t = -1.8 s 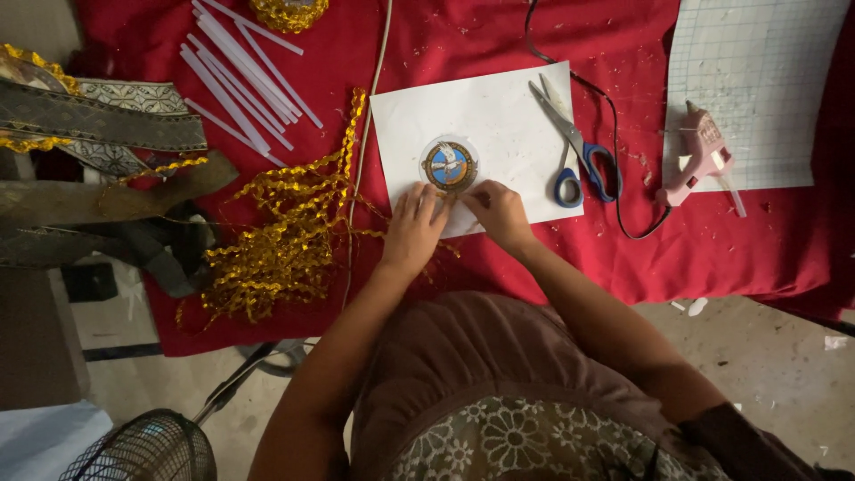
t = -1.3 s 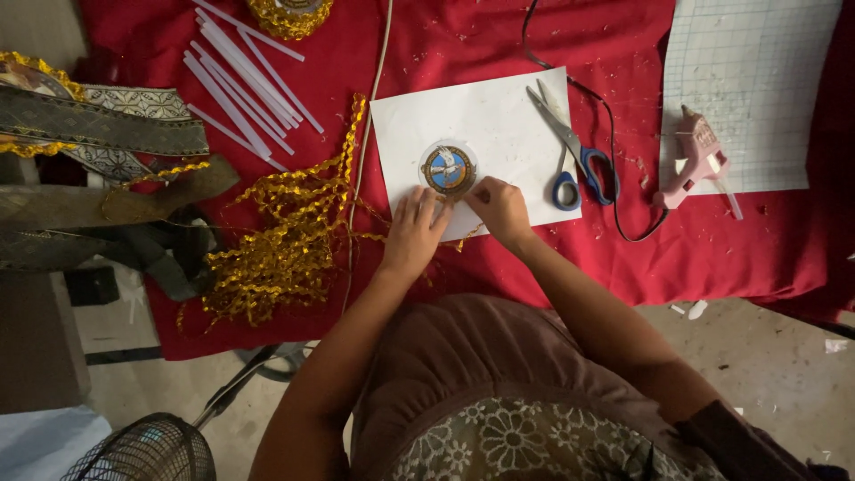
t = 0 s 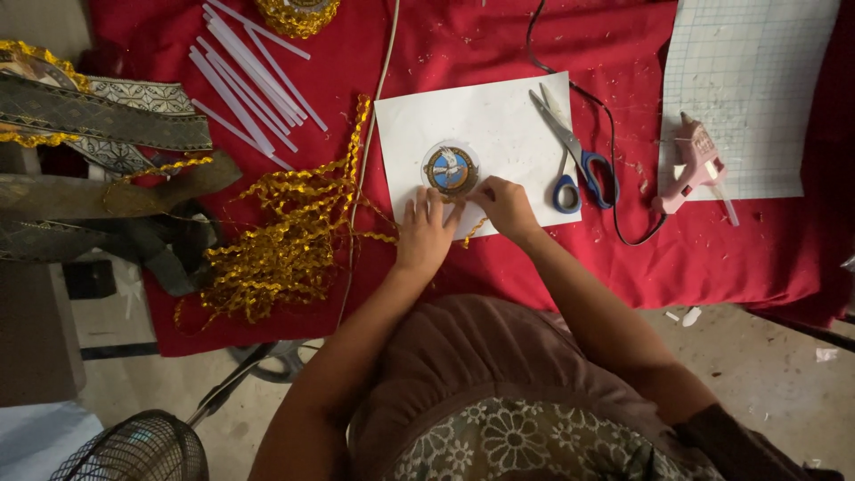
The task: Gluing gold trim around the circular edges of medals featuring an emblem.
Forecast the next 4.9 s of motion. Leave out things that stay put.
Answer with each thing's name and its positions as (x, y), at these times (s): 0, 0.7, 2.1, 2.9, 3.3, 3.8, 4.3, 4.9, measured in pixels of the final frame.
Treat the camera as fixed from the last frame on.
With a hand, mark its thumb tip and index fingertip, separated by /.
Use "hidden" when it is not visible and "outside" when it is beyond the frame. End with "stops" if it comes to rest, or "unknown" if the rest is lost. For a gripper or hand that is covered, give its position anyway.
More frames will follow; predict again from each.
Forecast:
left hand: (445, 217)/(462, 197) (446, 218)/(464, 194) (440, 225)/(443, 204) (440, 227)/(443, 205) (442, 228)/(445, 205) (439, 229)/(447, 204) (410, 191)/(400, 176) (414, 186)/(412, 167)
right hand: (472, 194)/(478, 193) (474, 191)/(484, 190) (481, 194)/(484, 189) (474, 228)/(477, 221) (473, 233)/(476, 224) (472, 236)/(470, 220) (506, 157)/(499, 161) (494, 157)/(494, 163)

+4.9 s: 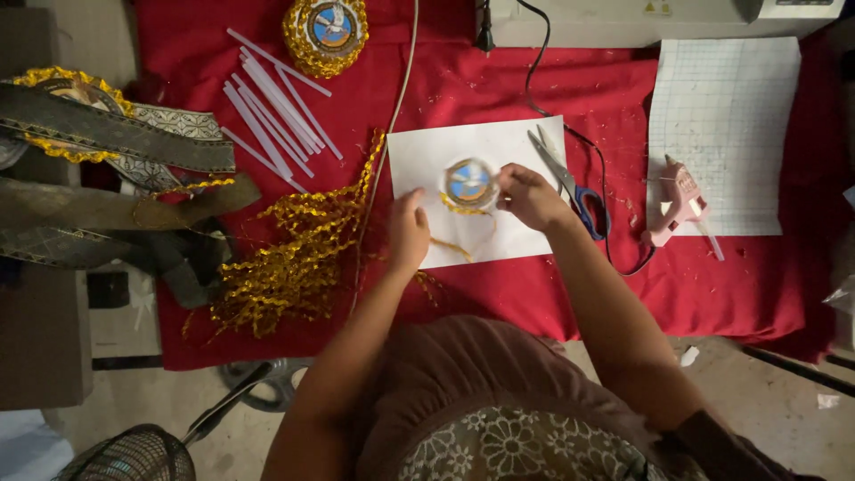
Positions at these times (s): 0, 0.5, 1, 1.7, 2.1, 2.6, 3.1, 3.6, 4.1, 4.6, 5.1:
round medal with blue bird emblem: (469, 184) (468, 168) (441, 178) stops
strand of wavy gold trim: (468, 251) (479, 232) (461, 239) (464, 245) (464, 215) (454, 218) (440, 212) (430, 211) (437, 239) stops
pink hot glue gun: (681, 200) (681, 200) (681, 200) (682, 208) (702, 193) (725, 163) (691, 163) (524, 184) (499, 196) (488, 194) (483, 195)
left hand: (421, 207)/(419, 190) (412, 207)/(409, 195) (363, 200)/(363, 206) (447, 208)/(448, 204) (507, 249)/(502, 241) (489, 250)/(484, 239) (459, 235)/(458, 221) (443, 219)/(435, 209) (431, 204)/(429, 199) stops
right hand: (496, 181)/(496, 186) (501, 166)/(489, 175) (473, 182)/(471, 190) (683, 220)/(685, 234) (677, 214)/(702, 222) (705, 190)/(743, 179) (664, 187)/(669, 173) (525, 195)/(508, 206) (502, 210)/(500, 217) (489, 207)/(493, 218) (484, 207)/(489, 219)

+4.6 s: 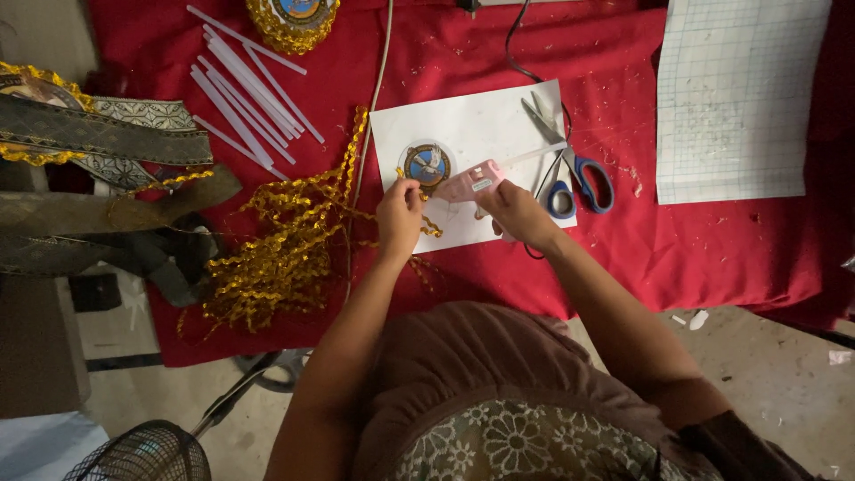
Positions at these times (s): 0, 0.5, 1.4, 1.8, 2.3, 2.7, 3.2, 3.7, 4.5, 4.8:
strand of wavy gold trim: (430, 224) (430, 225) (430, 226) (430, 227) (430, 227) (430, 227) (431, 228) (431, 228) (438, 236) (448, 213)
pink hot glue gun: (476, 183) (471, 184) (469, 183) (472, 183) (478, 182) (481, 181) (485, 181) (501, 178) (687, 185) (697, 171)
left hand: (417, 189)/(416, 184) (416, 189)/(415, 185) (417, 190)/(415, 185) (417, 190)/(416, 186) (417, 191)/(416, 187) (417, 191)/(416, 188) (418, 192)/(416, 187) (419, 193)/(418, 187) (439, 201)/(435, 192) (450, 217)/(441, 195)
right hand: (479, 194)/(484, 205) (474, 195)/(481, 207) (473, 196)/(479, 206) (475, 194)/(482, 207) (482, 193)/(486, 204) (486, 190)/(493, 205) (489, 189)/(495, 203) (503, 190)/(503, 201) (694, 192)/(675, 191) (653, 178)/(660, 179)

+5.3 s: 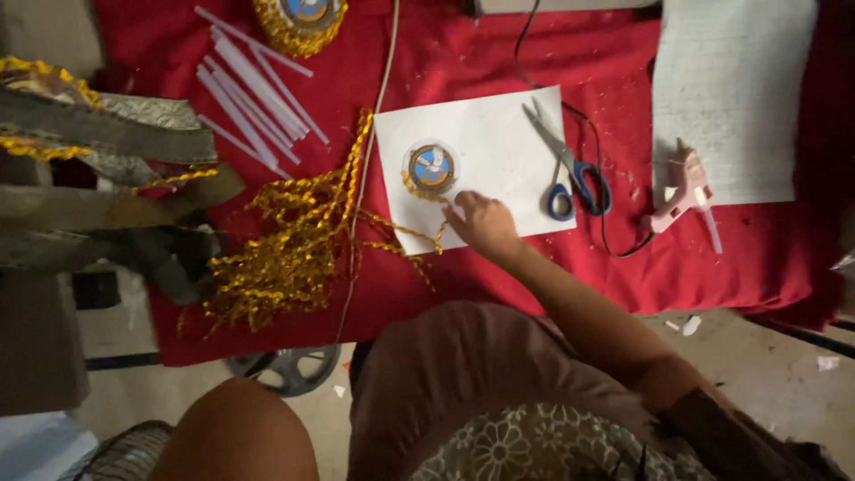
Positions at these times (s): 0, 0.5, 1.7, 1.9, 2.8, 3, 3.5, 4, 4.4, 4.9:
strand of wavy gold trim: (442, 228) (442, 228) (439, 231) (438, 231) (434, 235) (436, 240) (443, 243) (452, 239) stops
left hand: (394, 248)/(384, 230) (337, 267)/(342, 257) (386, 202)/(393, 215) (393, 193)/(397, 210) (425, 218)/(416, 202) (423, 226)/(417, 206) (426, 230)/(422, 215) (426, 231)/(425, 215) (425, 229)/(427, 207) (428, 228)/(432, 203)
right hand: (444, 217)/(456, 213) (458, 169)/(449, 154) (462, 182)/(455, 165) (454, 196)/(451, 183) (435, 218)/(456, 215) (442, 215)/(451, 214) (448, 204)/(452, 203) stops

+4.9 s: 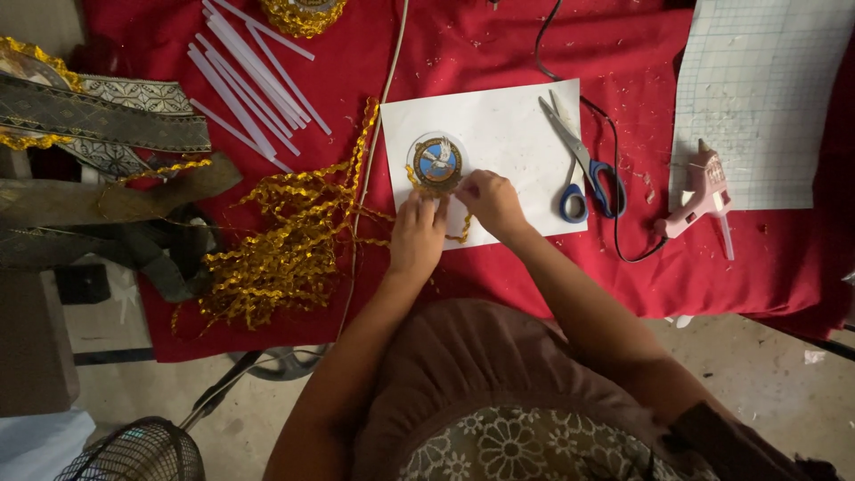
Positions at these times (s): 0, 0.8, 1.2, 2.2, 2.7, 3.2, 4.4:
strand of wavy gold trim: (466, 226) (465, 219) (466, 217) (465, 211) (447, 200) (459, 221) (473, 220)
left hand: (438, 215)/(444, 190) (439, 214)/(446, 190) (441, 212)/(447, 187) (436, 218)/(438, 196) (438, 221)/(433, 213) (435, 218)/(432, 206) (449, 197)/(468, 198)
right hand: (459, 189)/(466, 188) (457, 185)/(467, 185) (463, 185)/(468, 183) (481, 173)/(482, 172) (461, 220)/(461, 218) (475, 215)/(471, 206) (516, 198)/(499, 196)

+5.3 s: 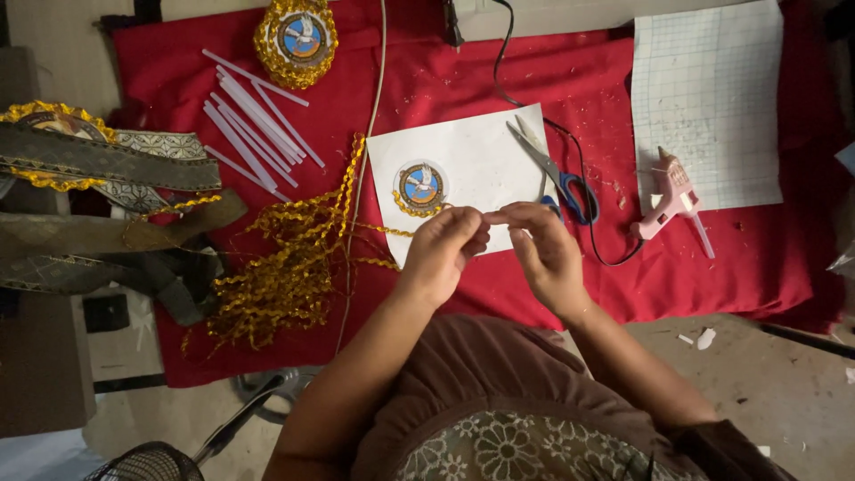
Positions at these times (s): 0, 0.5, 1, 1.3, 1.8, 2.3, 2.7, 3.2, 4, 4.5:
strand of wavy gold trim: (438, 211) (438, 211) (438, 211) (438, 211) (438, 211) (438, 211) (438, 211) (438, 211) (409, 224) (404, 211)
left hand: (468, 217)/(479, 219) (484, 234)/(499, 230) (482, 242)/(510, 224) (494, 243)/(519, 218) (544, 283)/(546, 225) (442, 255)/(440, 252) (424, 233)/(424, 221) (430, 193)/(439, 197) (428, 240)/(429, 227) (417, 230)/(417, 220)
right hand: (514, 234)/(506, 214) (495, 245)/(499, 227) (585, 190)/(581, 210) (531, 215)/(530, 206) (567, 212)/(563, 207) (579, 133)/(573, 120) (476, 163)/(473, 162) (449, 183)/(433, 181) (442, 175)/(444, 176) (451, 179)/(447, 186)

